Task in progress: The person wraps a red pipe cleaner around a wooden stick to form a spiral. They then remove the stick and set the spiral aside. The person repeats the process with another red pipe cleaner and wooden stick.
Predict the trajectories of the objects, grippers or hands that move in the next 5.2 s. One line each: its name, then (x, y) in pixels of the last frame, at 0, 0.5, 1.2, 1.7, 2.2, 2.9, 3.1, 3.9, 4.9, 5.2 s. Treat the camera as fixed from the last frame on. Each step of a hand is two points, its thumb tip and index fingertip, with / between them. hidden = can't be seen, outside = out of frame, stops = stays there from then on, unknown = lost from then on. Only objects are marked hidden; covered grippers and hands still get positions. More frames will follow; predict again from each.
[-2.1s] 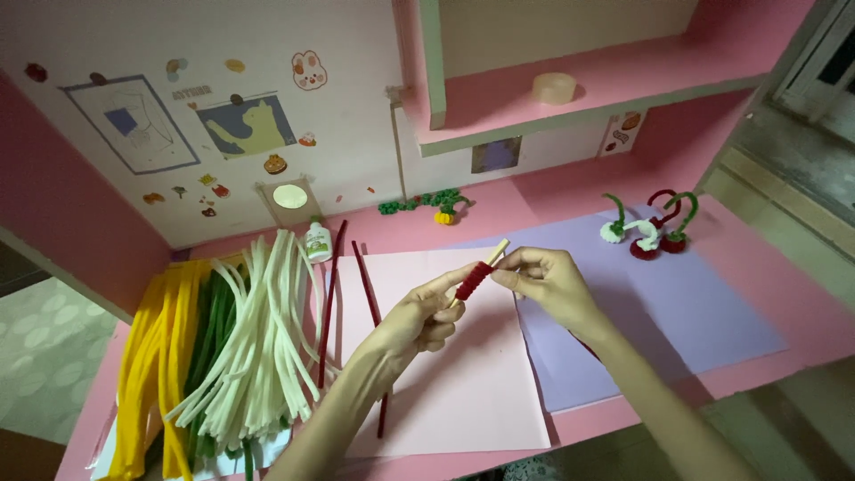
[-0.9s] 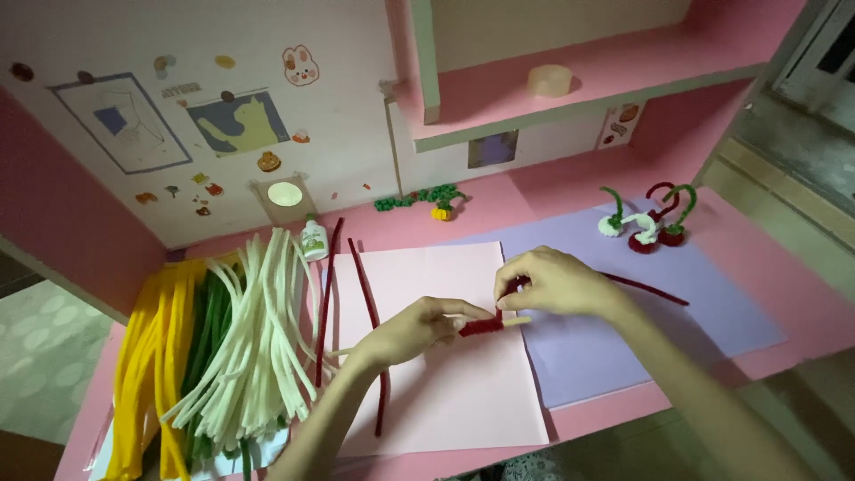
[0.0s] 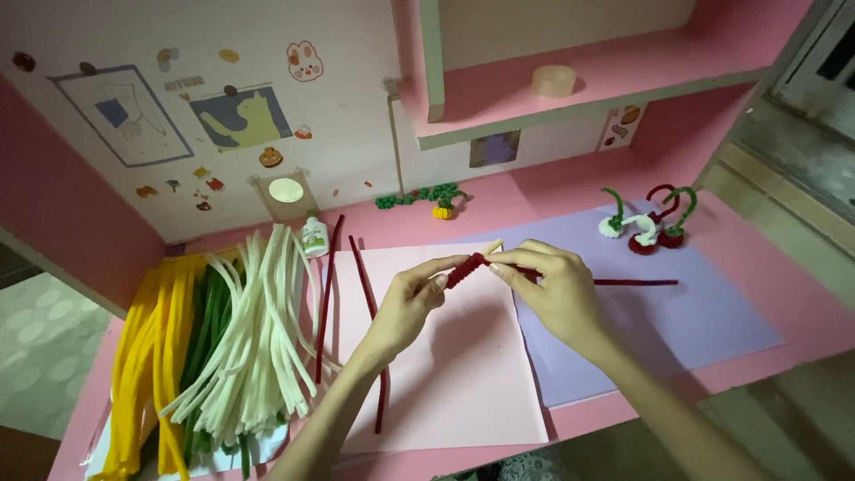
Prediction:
red pipe cleaner: (470, 266) (475, 267) (486, 302) (493, 342) (483, 330) (491, 324) (493, 321) (481, 260) (497, 296) (505, 325)
wooden stick: (442, 287) (448, 294) (454, 321) (455, 342) (424, 333) (429, 328) (429, 327) (427, 296) (461, 317) (463, 335)
left hand: (447, 275)/(471, 254) (448, 281)/(472, 262) (456, 310)/(485, 297) (467, 331)/(495, 336) (454, 323)/(483, 325) (460, 319)/(490, 316) (466, 318)/(495, 314) (436, 290)/(472, 263) (465, 303)/(489, 306) (471, 322)/(490, 334)
right hand: (497, 266)/(487, 260) (503, 263)/(494, 260) (502, 296)/(504, 302) (515, 336)/(517, 348) (498, 343)/(499, 331) (515, 328)/(514, 325) (519, 312)/(523, 315) (507, 269)/(501, 266) (520, 287)/(517, 297) (522, 311)/(529, 318)

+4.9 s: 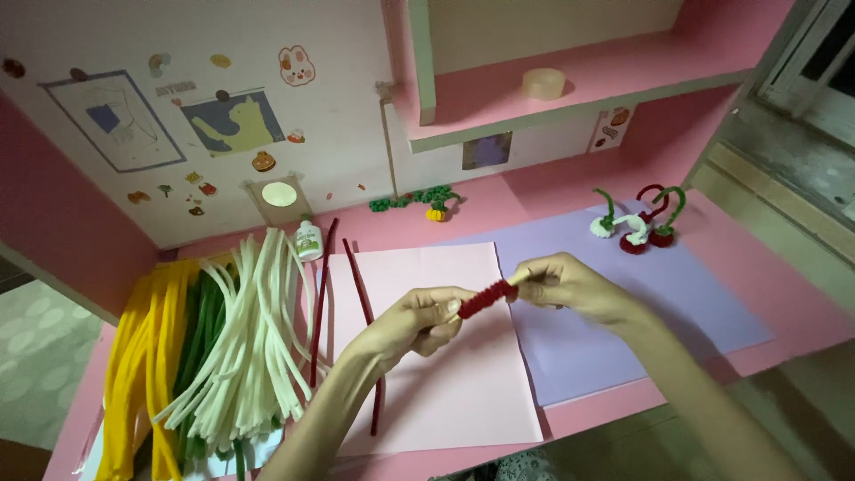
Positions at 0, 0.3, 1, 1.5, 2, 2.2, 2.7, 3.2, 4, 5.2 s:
red pipe cleaner: (488, 297) (496, 326) (484, 299) (468, 254) (470, 253) (472, 256) (483, 280) (494, 299) (502, 314) (491, 279)
wooden stick: (453, 318) (455, 337) (417, 315) (411, 299) (418, 295) (429, 291) (449, 303) (460, 318) (448, 321) (458, 304)
left hand: (456, 304)/(481, 307) (463, 323)/(482, 334) (454, 308)/(467, 304) (424, 297)/(447, 259) (431, 282)/(447, 256) (443, 276)/(461, 267) (455, 287)/(476, 292) (467, 306)/(477, 319) (461, 316)/(482, 311) (463, 293)/(479, 291)
right hand: (510, 288)/(508, 298) (513, 312)/(520, 318) (512, 283)/(518, 288) (497, 267)/(502, 268) (506, 263)/(509, 260) (504, 262)/(506, 265) (513, 271)/(503, 269) (517, 288)/(520, 301) (532, 297)/(535, 310) (527, 268)/(516, 265)

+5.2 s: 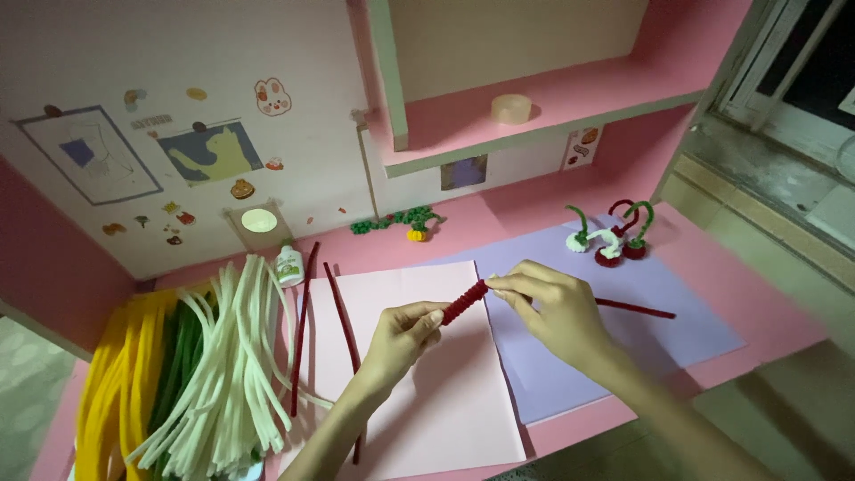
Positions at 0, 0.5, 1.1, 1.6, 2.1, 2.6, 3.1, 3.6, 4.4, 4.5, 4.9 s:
red pipe cleaner: (466, 299) (467, 302) (473, 325) (480, 362) (475, 332) (459, 291) (467, 298) (471, 319) (479, 357) (478, 350) (469, 304)
wooden stick: (436, 325) (435, 330) (436, 349) (436, 369) (419, 347) (411, 326) (430, 327) (432, 344) (422, 361) (418, 354) (410, 335)
left hand: (440, 314)/(456, 311) (439, 317)/(458, 321) (444, 344)/(452, 348) (449, 358)/(447, 370) (435, 340)/(451, 338) (425, 311)/(442, 304) (434, 313)/(454, 315) (437, 339)/(448, 347) (439, 353)/(440, 370) (429, 348)/(450, 355) (424, 326)/(444, 313)
right hand: (499, 287)/(489, 285) (493, 291)/(494, 291) (498, 317)/(496, 320) (507, 351)/(510, 354) (509, 322)/(509, 329) (499, 286)/(489, 283) (500, 286)/(494, 282) (505, 308)/(494, 309) (516, 338)/(517, 350) (509, 332)/(514, 341) (509, 295)/(494, 292)

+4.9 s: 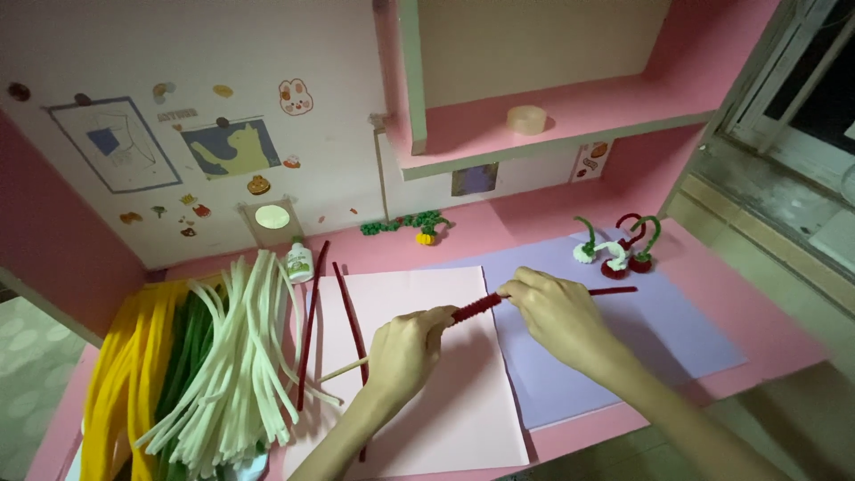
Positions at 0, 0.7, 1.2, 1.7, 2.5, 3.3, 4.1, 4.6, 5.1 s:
red pipe cleaner: (478, 307) (475, 294) (477, 307) (479, 305) (516, 275) (507, 277) (520, 268) (510, 268) (500, 281)
wooden stick: (419, 335) (437, 325) (443, 344) (445, 336) (465, 303) (457, 300) (457, 294) (457, 291) (456, 299)
left hand: (434, 327)/(453, 315) (441, 312)/(458, 313) (445, 339)/(466, 337) (449, 321)/(467, 327) (440, 321)/(445, 318) (430, 317)/(436, 312) (428, 310)/(429, 314) (428, 308)/(424, 316) (431, 308)/(432, 320)
right hand: (518, 300)/(503, 297) (513, 284)/(510, 283) (518, 281)/(509, 291) (503, 280)/(501, 281) (538, 248)/(525, 249) (527, 252)/(513, 253) (506, 266)/(511, 269) (533, 242)/(514, 249) (514, 257)/(498, 263)

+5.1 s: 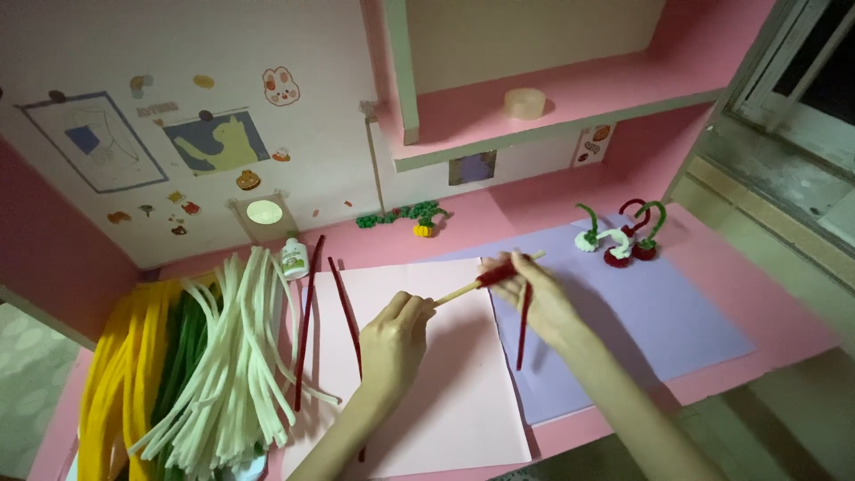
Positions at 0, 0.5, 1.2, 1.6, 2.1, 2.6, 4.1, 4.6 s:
red pipe cleaner: (498, 274) (471, 273) (436, 298) (433, 291) (429, 292) (433, 294) (458, 340) (436, 305)
wooden stick: (453, 295) (434, 292) (409, 317) (397, 315) (395, 314) (407, 315) (417, 345) (390, 326)
left hand: (427, 305)/(428, 318) (421, 302)/(421, 309) (439, 306)/(433, 285) (424, 297)/(431, 288) (427, 300)/(427, 294) (425, 295)/(437, 291) (451, 346)/(451, 341) (428, 315)/(433, 305)
right hand: (512, 249)/(496, 255) (493, 253)/(476, 267) (444, 286)/(438, 304) (451, 300)/(445, 312) (451, 299)/(442, 308) (450, 301)/(444, 308) (466, 320)/(458, 317) (465, 312)/(455, 299)

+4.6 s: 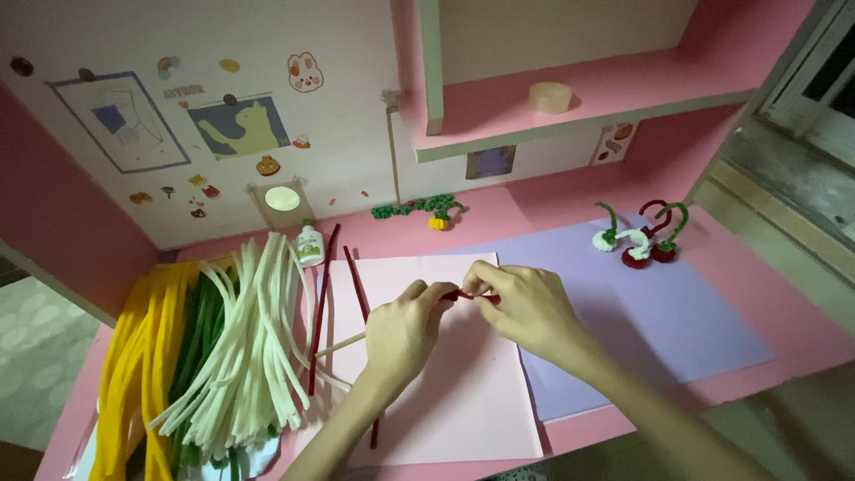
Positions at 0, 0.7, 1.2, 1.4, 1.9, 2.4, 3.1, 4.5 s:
red pipe cleaner: (454, 295) (447, 279) (471, 322) (473, 336) (458, 307) (450, 285) (467, 323) (453, 283)
wooden stick: (407, 314) (417, 299) (445, 328) (432, 337) (412, 319) (414, 310) (446, 330) (413, 308)
left hand: (446, 305)/(450, 296) (441, 283)/(446, 274) (461, 324)/(470, 329) (462, 338)/(468, 339) (449, 314)/(459, 305) (442, 293)/(454, 283) (458, 323)/(463, 333) (443, 297)/(452, 282)
right hand: (484, 303)/(474, 290) (488, 302)/(479, 309) (475, 304)/(476, 306) (478, 307)/(486, 309) (482, 304)/(485, 304) (475, 303)/(472, 300) (478, 328)/(476, 324) (485, 305)/(478, 299)

